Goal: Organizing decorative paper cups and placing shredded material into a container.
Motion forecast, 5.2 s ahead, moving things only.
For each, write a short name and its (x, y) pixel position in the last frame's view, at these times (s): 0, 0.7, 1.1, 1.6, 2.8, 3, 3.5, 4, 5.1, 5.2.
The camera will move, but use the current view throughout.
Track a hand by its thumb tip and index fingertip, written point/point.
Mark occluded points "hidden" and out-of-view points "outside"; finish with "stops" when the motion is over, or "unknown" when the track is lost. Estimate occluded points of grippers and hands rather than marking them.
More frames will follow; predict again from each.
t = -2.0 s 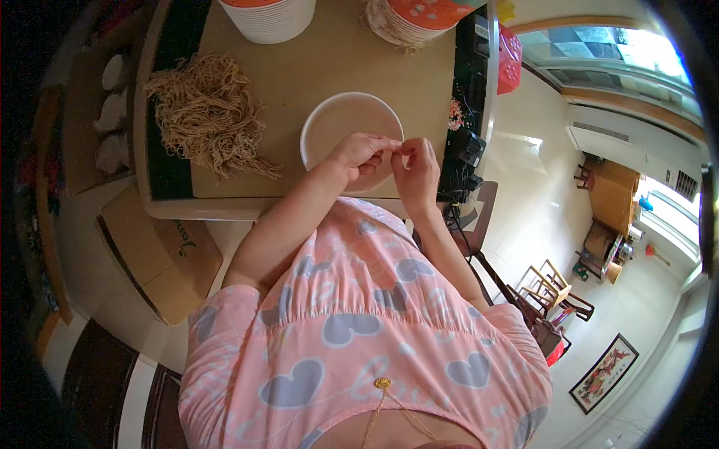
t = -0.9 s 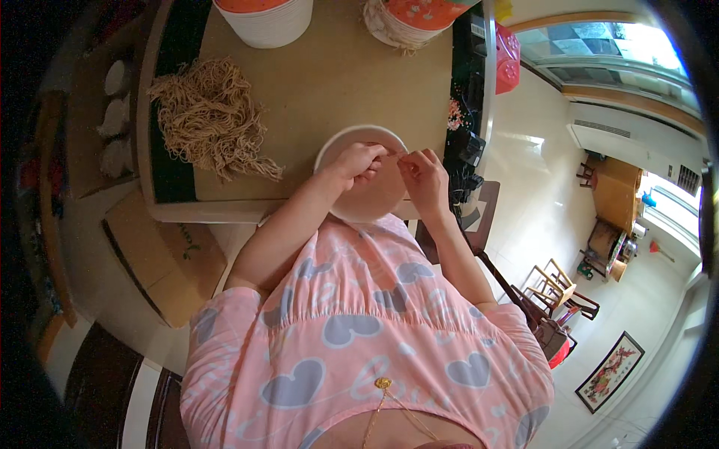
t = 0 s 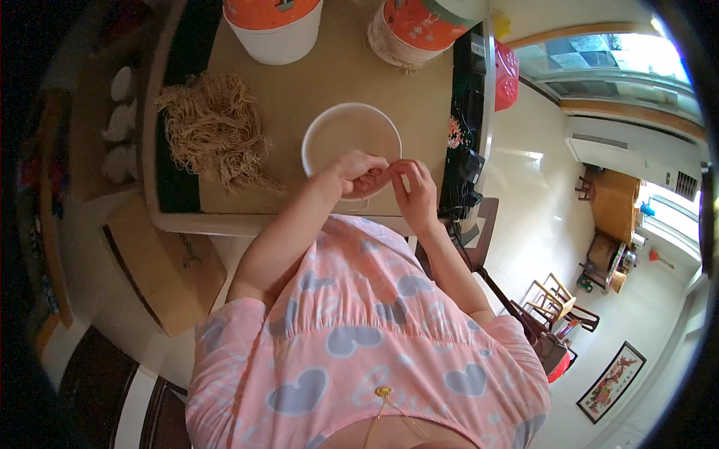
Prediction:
piece of tan twine: (384, 172) (387, 162) (393, 160) (391, 161) (387, 162) (385, 159) (389, 159) (383, 158) (372, 156) (372, 155)
left hand: (387, 165)/(384, 168) (388, 158)/(382, 162) (392, 154)/(387, 157) (390, 152)/(387, 156) (384, 166)/(382, 162) (383, 161)/(380, 158) (385, 161)/(383, 158) (380, 160)/(378, 159) (367, 152)/(365, 151) (367, 152)/(365, 151)
right hand: (393, 175)/(396, 171) (398, 168)/(397, 162) (403, 160)/(404, 157) (399, 162)/(401, 160) (392, 165)/(389, 158) (393, 163)/(391, 158) (395, 162)/(393, 158) (390, 162)/(390, 159) (383, 160)/(384, 156) (384, 161)/(384, 157)

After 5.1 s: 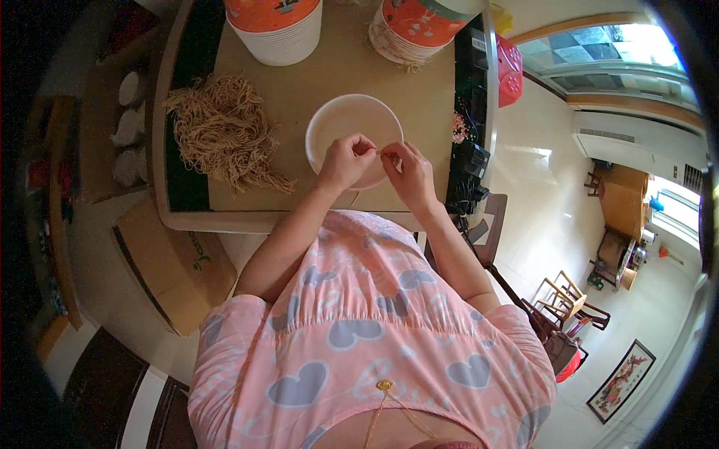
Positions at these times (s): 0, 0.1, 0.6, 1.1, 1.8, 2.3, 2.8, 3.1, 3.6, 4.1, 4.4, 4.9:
orange paper bucket with white interior: (354, 138) (356, 138) (360, 138) (359, 139) (359, 138) (358, 141) (357, 141) (357, 139) (367, 162) (378, 134) (381, 132) (352, 100)
piece of tan twine: (376, 154) (377, 153) (380, 156) (385, 156) (382, 158) (390, 160) (408, 178) (414, 171) (406, 153) (346, 170) (351, 178) (357, 159)
left hand: (371, 150)/(370, 149) (371, 150)/(370, 149) (379, 154)/(377, 155) (381, 157)/(377, 157) (375, 148)/(371, 153) (383, 161)/(376, 164) (413, 198)/(407, 201) (425, 205)/(421, 205) (406, 173)/(406, 178) (336, 161)/(347, 146) (335, 157)/(348, 147) (335, 164)/(343, 157)
right hand: (387, 157)/(388, 154) (388, 159)/(388, 155) (391, 160)/(392, 156) (394, 163)/(394, 159) (393, 162)/(395, 161) (401, 160)/(403, 156) (407, 165)/(407, 160) (406, 163)/(406, 153) (410, 146)/(410, 134) (389, 154)/(383, 140) (356, 193)/(349, 185) (434, 143)/(426, 130)

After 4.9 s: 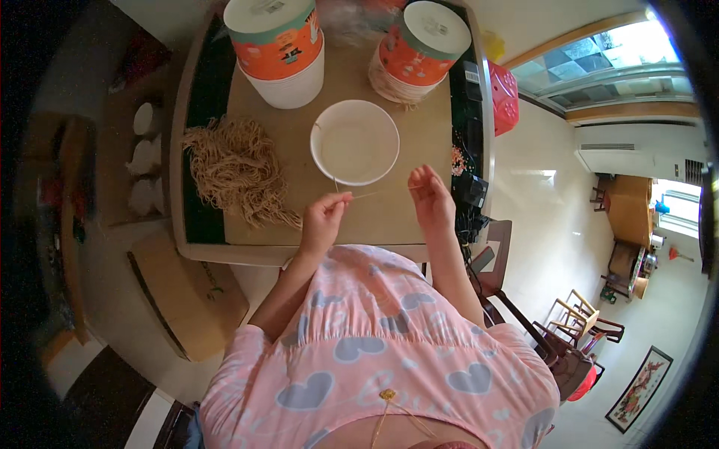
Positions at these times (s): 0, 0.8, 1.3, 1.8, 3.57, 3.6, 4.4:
orange paper bucket with white interior: (355, 143) (355, 143) (352, 144) (353, 156) (354, 157) (354, 158) (360, 168)
piece of tan twine: (362, 196) (382, 190) (396, 184) (378, 163) (396, 174) (395, 176) (386, 186)
left hand: (342, 202)/(348, 195) (385, 189)/(380, 192) (392, 172)/(385, 160) (360, 160)/(362, 152) (391, 176)/(390, 173) (391, 175)/(390, 173) (383, 178)/(385, 179)
right hand: (433, 178)/(425, 166) (386, 196)/(391, 182) (408, 174)/(409, 175) (383, 165)/(387, 163) (399, 178)/(399, 174) (400, 179)/(400, 174) (394, 192)/(393, 188)

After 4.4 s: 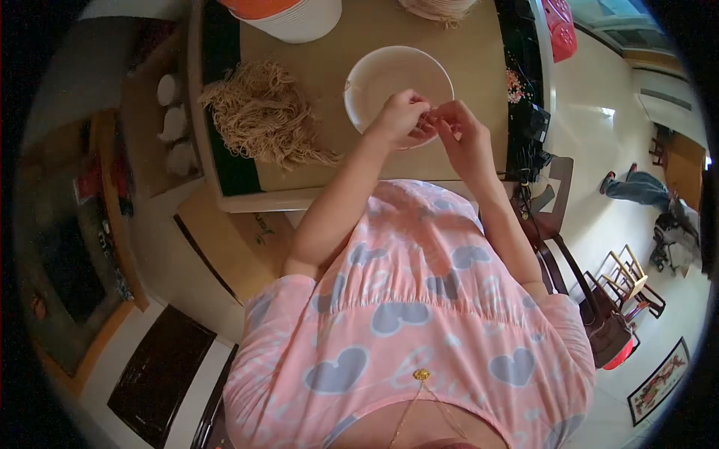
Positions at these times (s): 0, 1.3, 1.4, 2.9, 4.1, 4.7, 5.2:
orange paper bucket with white interior: (398, 95) (397, 103) (398, 103) (408, 124) (391, 121) (384, 124) (386, 127)
piece of tan twine: (430, 114) (439, 125) (439, 125) (440, 145) (433, 131) (430, 134) (427, 141)
left hand: (427, 105)/(430, 106) (429, 122)/(429, 125) (430, 122)/(430, 124) (441, 140)/(436, 145) (432, 133)/(433, 135) (433, 139)/(429, 138) (432, 145)/(428, 148)
right hand: (440, 122)/(438, 117) (452, 132)/(454, 127) (453, 133)/(454, 127) (439, 155)/(442, 149) (441, 138)/(443, 131) (440, 135)/(446, 122) (438, 140)/(445, 123)

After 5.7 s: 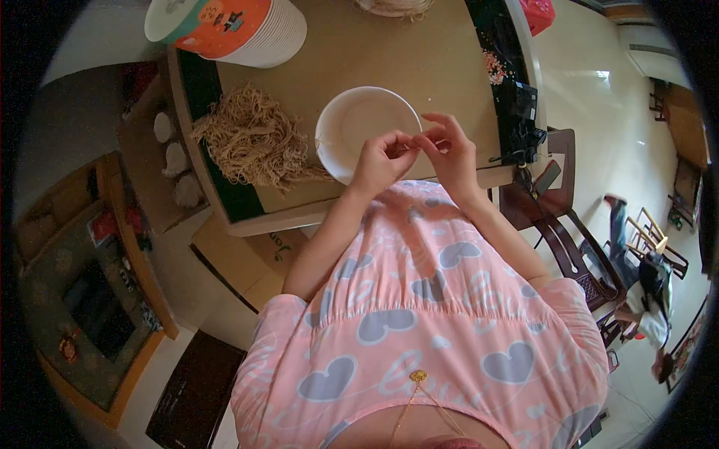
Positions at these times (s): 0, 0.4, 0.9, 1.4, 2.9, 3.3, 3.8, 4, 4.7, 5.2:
orange paper bucket with white interior: (367, 135) (369, 134) (376, 120) (378, 115) (374, 126) (366, 130) (362, 134) stops
piece of tan twine: (411, 141) (415, 146) (414, 147) (414, 140) (412, 147) (415, 146) (410, 142) (410, 142) (406, 140) (392, 141)
left hand: (417, 148)/(415, 149) (413, 148)/(410, 149) (410, 149)/(403, 149) (412, 143)/(404, 143) (411, 142)/(413, 147) (408, 142)/(410, 144) (407, 149)/(406, 148) (405, 147)/(404, 145) (399, 145)/(398, 141) (383, 142)/(385, 143)
right hand: (420, 138)/(425, 118) (421, 149)/(421, 111) (422, 143)/(424, 112) (421, 140)/(427, 111) (423, 156)/(423, 150) (424, 154)/(427, 151) (414, 141)/(413, 139) (413, 146)/(411, 143) (410, 144)/(409, 143) (406, 151)/(401, 137)

